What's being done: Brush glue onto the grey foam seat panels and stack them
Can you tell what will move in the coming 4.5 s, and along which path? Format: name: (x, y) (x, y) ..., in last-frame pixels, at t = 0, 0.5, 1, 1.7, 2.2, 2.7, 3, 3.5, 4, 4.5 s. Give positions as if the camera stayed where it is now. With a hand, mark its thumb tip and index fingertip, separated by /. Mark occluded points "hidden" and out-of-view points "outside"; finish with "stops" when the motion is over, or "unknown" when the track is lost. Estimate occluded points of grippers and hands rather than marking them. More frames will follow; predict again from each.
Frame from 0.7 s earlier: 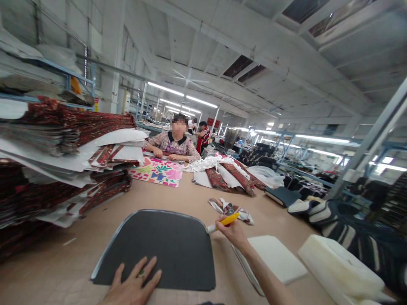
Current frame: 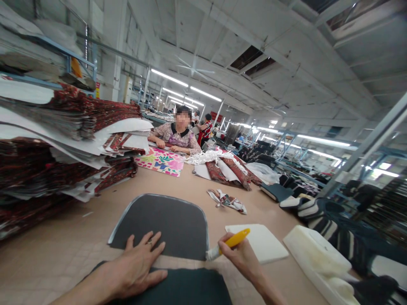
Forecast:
yellow-handled glue brush: (228, 243) (141, 220) (146, 223) (202, 228) (197, 220) (239, 224) (222, 246) (216, 246) (220, 221) (289, 219)
grey foam seat panel: (163, 226) (163, 226) (163, 226) (163, 226) (163, 226) (163, 226) (167, 233) (169, 229) (177, 214) (200, 188)
left hand: (167, 270)/(169, 245) (119, 224)/(138, 213) (121, 225)/(138, 213) (123, 223)/(139, 212) (118, 227)/(138, 214) (117, 229)/(137, 211) (106, 260)/(127, 223) (108, 236)/(139, 224) (128, 202)/(136, 182) (86, 159)/(108, 152)
right hand: (221, 239)/(222, 244) (130, 220)/(134, 227) (138, 224)/(143, 231) (199, 229)/(202, 234) (192, 221)/(192, 225) (222, 225)/(219, 220) (212, 257)/(207, 237) (211, 267)/(205, 235) (217, 228)/(211, 210) (256, 215)/(263, 188)

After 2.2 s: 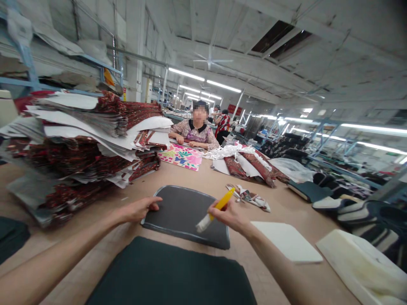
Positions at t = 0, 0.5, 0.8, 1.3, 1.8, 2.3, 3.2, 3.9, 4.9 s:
yellow-handled glue brush: (216, 210) (260, 218) (241, 238) (235, 237) (239, 215) (320, 214) outside outside outside
grey foam seat panel: (188, 216) (188, 216) (187, 219) (190, 217) (196, 204) (218, 178) outside outside outside
left hand: (147, 211)/(162, 201) (146, 212)/(161, 199) (139, 236)/(154, 208) (139, 217)/(163, 210) (154, 190)/(159, 173) (123, 150)/(138, 145) unknown
right hand: (211, 211)/(211, 214) (241, 217)/(238, 213) (231, 247)/(226, 228) (229, 256)/(223, 226) (235, 221)/(229, 204) (279, 208)/(288, 181) outside outside outside

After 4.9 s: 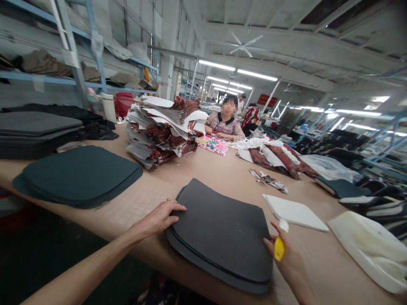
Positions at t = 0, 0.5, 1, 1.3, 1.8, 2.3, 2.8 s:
grey foam seat panel: (221, 232) (221, 231) (221, 232) (218, 232) (218, 223) stops
left hand: (177, 219)/(188, 211) (173, 223)/(185, 210) (171, 224)/(183, 210) (170, 225)/(183, 211) (175, 216)/(191, 216) unknown

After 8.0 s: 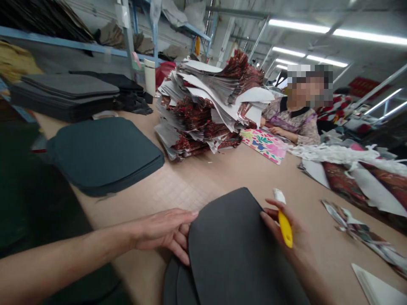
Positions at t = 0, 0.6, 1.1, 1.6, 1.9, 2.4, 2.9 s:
yellow-handled glue brush: (284, 220) (281, 216) (281, 210) (325, 224) (364, 242) (380, 252) (359, 223)
grey foam seat panel: (235, 258) (232, 246) (231, 229) (265, 226) (281, 221) (285, 224) (283, 214)
left hand: (202, 212)/(208, 233) (201, 243)/(196, 240) (208, 233)/(207, 225) (247, 215)/(244, 201) (258, 194)/(253, 198) (261, 193)/(255, 197) (263, 189)/(257, 189)
right hand: (263, 213)/(265, 200) (262, 208)/(262, 200) (265, 206)/(266, 194) (305, 212)/(310, 207) (339, 224)/(347, 220) (354, 230)/(358, 226) (340, 208)/(345, 207)

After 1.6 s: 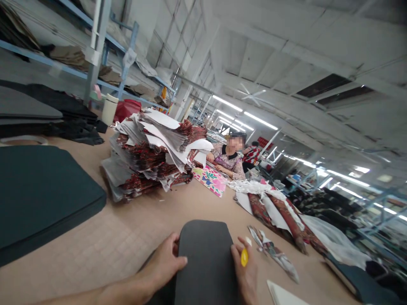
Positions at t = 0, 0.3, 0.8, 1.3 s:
yellow-handled glue brush: (245, 253) (266, 262) (274, 268) (262, 246)
grey foam seat panel: (205, 269) (218, 259) (221, 261) (220, 251)
left hand: (188, 260)/(188, 245) (199, 235)/(196, 240) (202, 233)/(199, 238) (205, 229)/(201, 229)
right hand: (233, 245)/(238, 239) (252, 250)/(259, 246) (259, 253)/(264, 249) (252, 236)/(256, 234)

